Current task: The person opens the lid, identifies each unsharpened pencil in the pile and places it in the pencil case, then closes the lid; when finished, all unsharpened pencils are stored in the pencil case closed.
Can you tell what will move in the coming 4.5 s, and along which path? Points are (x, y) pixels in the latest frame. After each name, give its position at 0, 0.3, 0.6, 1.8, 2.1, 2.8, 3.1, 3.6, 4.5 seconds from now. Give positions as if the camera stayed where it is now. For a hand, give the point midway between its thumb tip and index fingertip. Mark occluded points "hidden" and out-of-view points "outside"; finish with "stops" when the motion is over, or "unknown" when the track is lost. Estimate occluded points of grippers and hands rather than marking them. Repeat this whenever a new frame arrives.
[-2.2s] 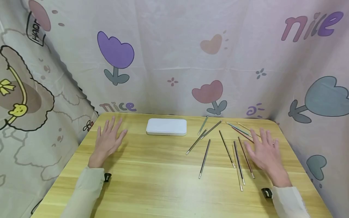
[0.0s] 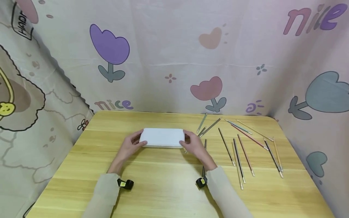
white pencil case: (162, 137) (163, 142) (165, 146) (166, 146) (164, 148) (169, 142) (170, 141) (170, 145) (169, 143)
black striped pencil: (201, 133) (200, 133) (199, 135) (195, 147) stops
left hand: (140, 136) (141, 142) (144, 146) (149, 146) (147, 146) (148, 146) (146, 146) (148, 152) (148, 152)
right hand: (178, 137) (180, 142) (182, 146) (177, 148) (175, 148) (188, 131) (191, 131) (190, 134) (188, 137)

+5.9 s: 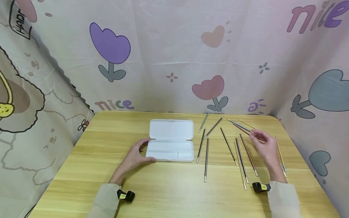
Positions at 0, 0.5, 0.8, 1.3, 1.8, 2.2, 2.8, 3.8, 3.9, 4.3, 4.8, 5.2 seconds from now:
red pencil: (248, 134) (248, 134) (251, 137) (252, 137) (250, 132) (238, 132) (210, 139) (172, 147) (172, 147) stops
right hand: (250, 135) (261, 139) (258, 144) (258, 144) (255, 139) (241, 138) (217, 143) (179, 146) (178, 147) (176, 147) (179, 145) (192, 143)

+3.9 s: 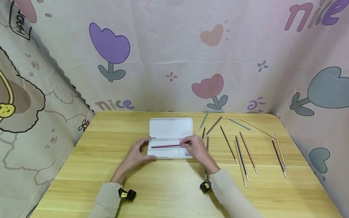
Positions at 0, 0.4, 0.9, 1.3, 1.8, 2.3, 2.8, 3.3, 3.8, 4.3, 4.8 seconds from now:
red striped pencil: (249, 153) (249, 153) (249, 153) (249, 153) (249, 153) (249, 153) (247, 153) (247, 151) (243, 143) (227, 139) (211, 141)
right hand: (178, 146) (176, 146) (179, 144) (192, 141) (220, 140) (242, 139) (245, 149) (246, 147) (241, 140) (228, 142) (213, 144)

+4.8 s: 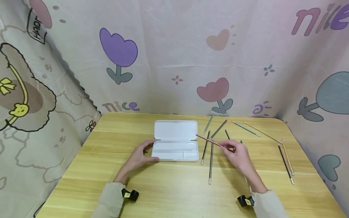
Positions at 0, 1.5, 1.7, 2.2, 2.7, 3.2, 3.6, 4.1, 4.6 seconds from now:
red striped pencil: (216, 144) (177, 147) stops
dark blue striped pencil: (242, 142) (242, 142) (242, 142) (242, 142) (242, 142) (242, 142) (242, 142) (247, 163) (250, 163)
right hand: (218, 147) (181, 147) (179, 148) (181, 147) (199, 145) (221, 145) (240, 152) (246, 165) (248, 166)

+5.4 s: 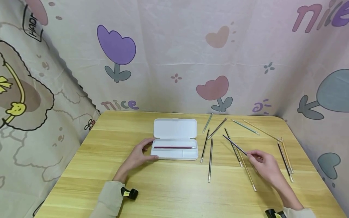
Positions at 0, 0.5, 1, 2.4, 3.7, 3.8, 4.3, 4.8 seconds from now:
dark blue striped pencil: (240, 150) (225, 145) (209, 142) (175, 144) stops
right hand: (245, 156) (230, 151) (215, 147) (182, 145) (199, 145) (203, 146) (222, 148) (243, 158)

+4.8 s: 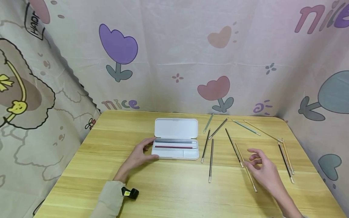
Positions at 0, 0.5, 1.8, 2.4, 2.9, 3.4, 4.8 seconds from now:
yellow pencil: (246, 168) (246, 168) (225, 148) (201, 142) (183, 140) (176, 144) (176, 145)
right hand: (244, 159) (246, 173) (229, 154) (208, 146) (192, 143) (182, 145) (203, 143)

